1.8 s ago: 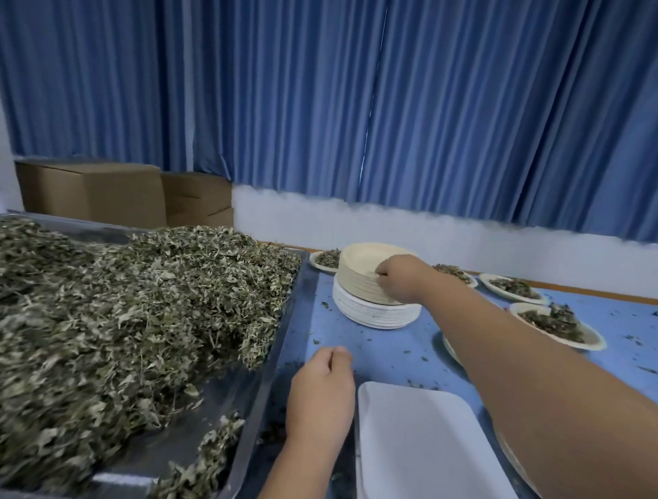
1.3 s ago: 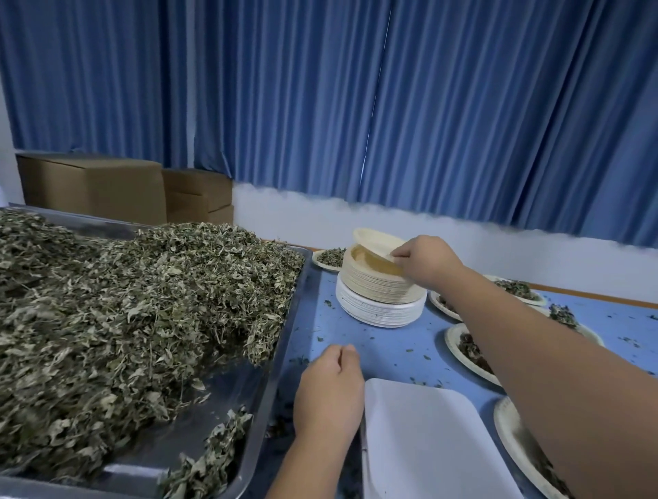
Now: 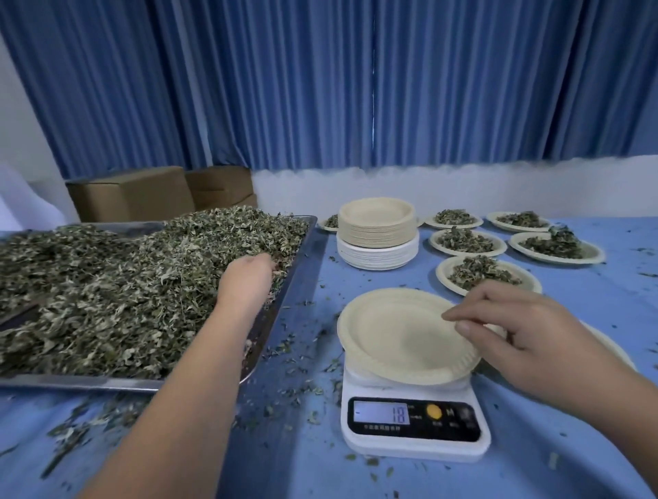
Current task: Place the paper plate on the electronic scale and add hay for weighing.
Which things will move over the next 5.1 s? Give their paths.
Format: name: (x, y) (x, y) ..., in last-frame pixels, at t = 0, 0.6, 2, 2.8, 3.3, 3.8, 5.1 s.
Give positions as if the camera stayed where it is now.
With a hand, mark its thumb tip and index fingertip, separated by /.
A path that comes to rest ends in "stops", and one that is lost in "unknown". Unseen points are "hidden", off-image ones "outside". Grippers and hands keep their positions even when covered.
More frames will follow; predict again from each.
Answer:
handful of dried leaves: hidden hidden hidden (230, 338) (244, 271) (414, 302) (405, 337)
left hand: (266, 257)/(275, 270) (303, 259)/(289, 282) (269, 352)/(245, 377) (261, 338)/(233, 362) (272, 244)/(260, 275) (438, 269)/(424, 287) (233, 330)/(245, 307)
right hand: (459, 328)/(438, 326) (461, 318)/(452, 327) (469, 311)/(461, 322) (469, 310)/(460, 320) (472, 306)/(463, 316) (476, 303)/(469, 314) (467, 307)/(461, 318)

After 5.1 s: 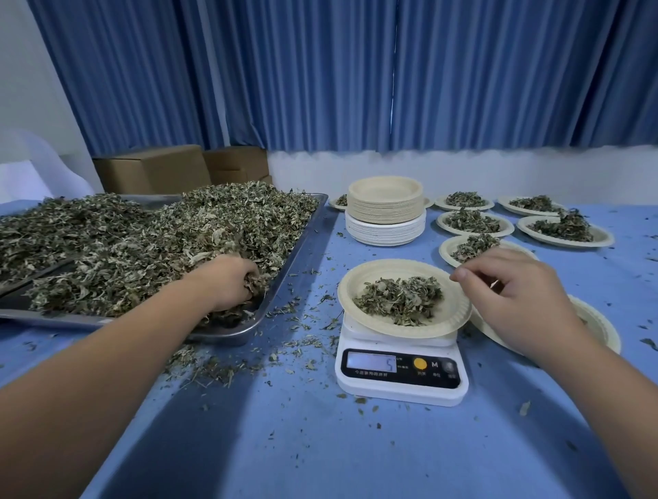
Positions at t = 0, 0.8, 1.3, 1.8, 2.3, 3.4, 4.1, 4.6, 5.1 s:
handful of dried leaves: (253, 282) (239, 273) (232, 249) (303, 205) (391, 264) hidden hidden hidden hidden
left hand: (244, 291)/(256, 272) (234, 268)/(232, 268) (211, 244)/(245, 249) (283, 204)/(318, 204) (405, 257)/(407, 241) (290, 253)/(294, 249) (367, 230)/(372, 234) (416, 266)/(425, 255) (398, 247)/(416, 247)
right hand: (459, 274)/(452, 283) (463, 276)/(456, 285) (462, 274)/(456, 283) (464, 272)/(456, 281) (462, 269)/(456, 279) (460, 278)/(465, 281) (463, 276)/(469, 274) (470, 273)/(469, 274) (472, 270)/(469, 273)

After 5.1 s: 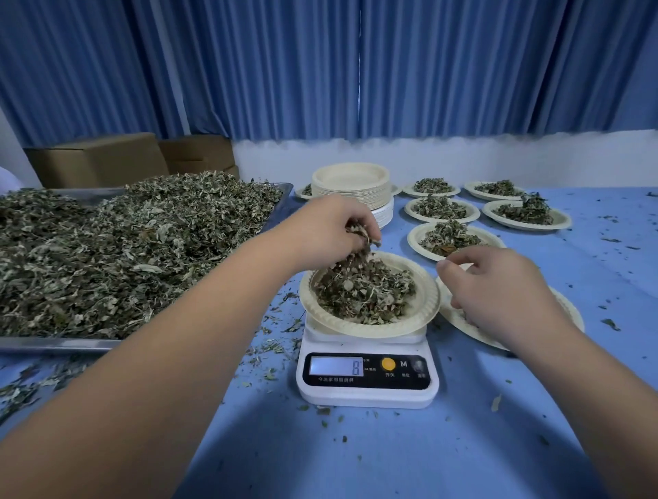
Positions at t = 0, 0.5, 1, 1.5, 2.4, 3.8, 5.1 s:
beige paper plate: (369, 294) (369, 294) (369, 294) (365, 293) (555, 236) (568, 252) (568, 252)
beige paper plate: (351, 177) (351, 177) (351, 177) (351, 177) (351, 177) (351, 177) (336, 172)
pinch of dried leaves: (358, 240) (238, 223) (194, 257) hidden hidden hidden hidden
left hand: (363, 238)/(381, 237) (231, 225)/(237, 207) (206, 251)/(204, 235) (299, 255)/(306, 254) (293, 255)/(302, 249) (296, 267)/(306, 263) (300, 263)/(305, 267)
right hand: (440, 259)/(437, 262) (437, 262)/(432, 272) (431, 268)/(430, 282) (415, 283)/(418, 286) (619, 263)/(615, 269) (506, 239)/(499, 240) (353, 174)/(354, 175)

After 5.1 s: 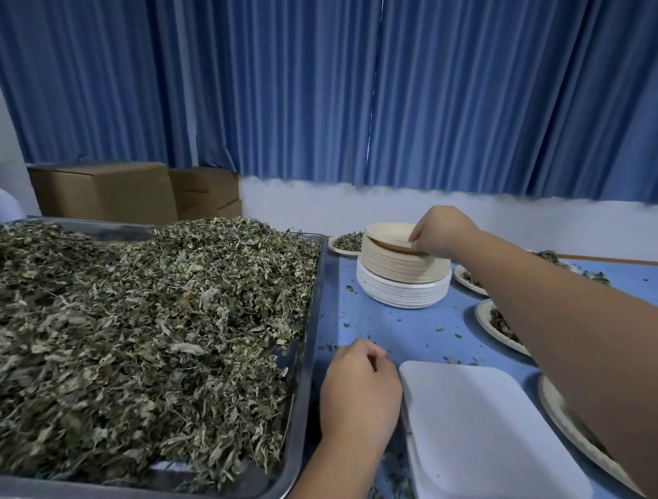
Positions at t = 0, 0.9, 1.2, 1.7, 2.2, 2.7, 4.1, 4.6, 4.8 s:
beige paper plate: (399, 237) (415, 221) (445, 276) (491, 402) (498, 430) stops
handful of dried leaves: hidden hidden hidden hidden (267, 359) (252, 363) (444, 355) (490, 409) (490, 409)
left hand: (377, 353)/(387, 361) (382, 355)/(393, 355) (381, 354)/(393, 354) (353, 339)/(364, 332) (283, 386)/(271, 350) (240, 377)/(260, 361) (462, 360)/(477, 355) (531, 403)/(527, 328) (447, 361)/(436, 323)
right hand: (424, 242)/(420, 242) (438, 233)/(431, 237) (481, 312)/(472, 315) (583, 476)/(573, 485) (606, 487)/(604, 488) (601, 416)/(633, 449) (586, 405)/(603, 434) stops

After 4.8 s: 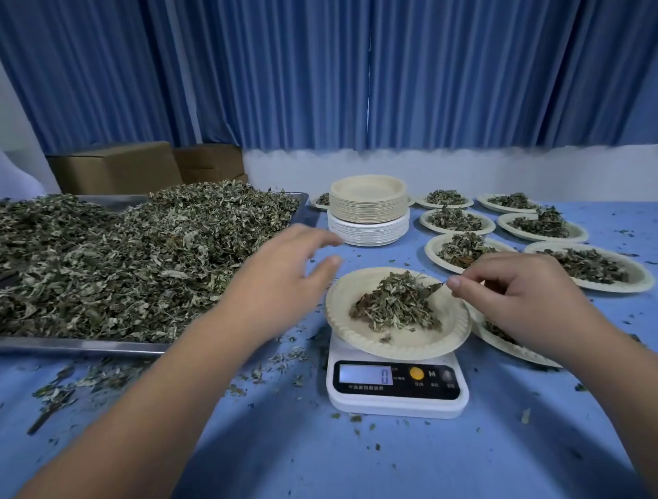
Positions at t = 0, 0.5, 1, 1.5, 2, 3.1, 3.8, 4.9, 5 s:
small bunch of dried leaves: hidden hidden hidden hidden (238, 295) (402, 261) hidden hidden hidden
left hand: (339, 253)/(342, 233) (246, 290)/(219, 315) (270, 296)/(238, 310) (270, 299)/(242, 317) (255, 289)/(222, 323) (439, 252)/(416, 266) (271, 257)/(265, 250) (227, 312)/(250, 319) (224, 308)/(239, 322)
right hand: (447, 282)/(457, 302) (445, 288)/(453, 308) (435, 270)/(426, 279) (422, 276)/(410, 289) (439, 269)/(428, 286) (464, 257)/(447, 280) (456, 260)/(445, 283) (447, 268)/(439, 293) (447, 267)/(438, 293)

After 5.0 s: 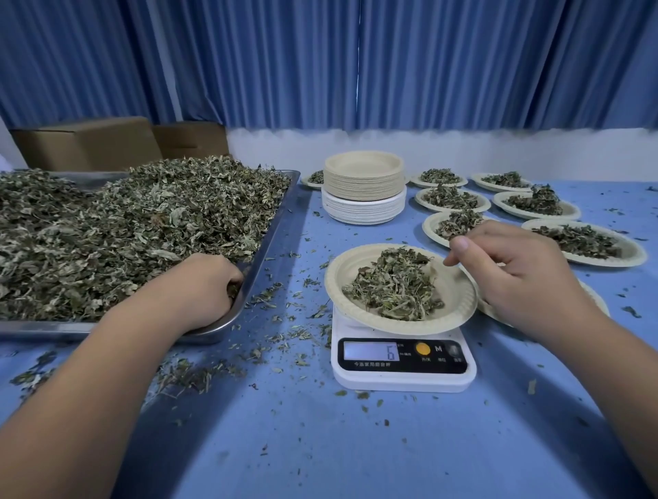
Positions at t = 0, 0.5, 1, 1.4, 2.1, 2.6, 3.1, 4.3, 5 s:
beige paper plate: (401, 289) (401, 289) (401, 289) (401, 289) (401, 289) (401, 289) (401, 289) (401, 289) (469, 261)
pinch of dried leaves: (233, 289) (213, 263) (213, 264) (229, 231) hidden hidden hidden hidden hidden
left hand: (218, 288)/(235, 302) (217, 269)/(230, 261) (219, 269)/(231, 262) (251, 231)/(260, 219) (417, 246)/(424, 221) (286, 240)/(288, 236) (282, 251)/(269, 240) (328, 221)/(327, 251) (372, 215)/(384, 227)
right hand: (458, 240)/(445, 267) (462, 239)/(450, 267) (465, 239)/(449, 267) (462, 235)/(456, 266) (473, 229)/(469, 264) (457, 242)/(456, 256) (456, 258)/(464, 257) (449, 267)/(458, 282) (532, 266)/(523, 260)

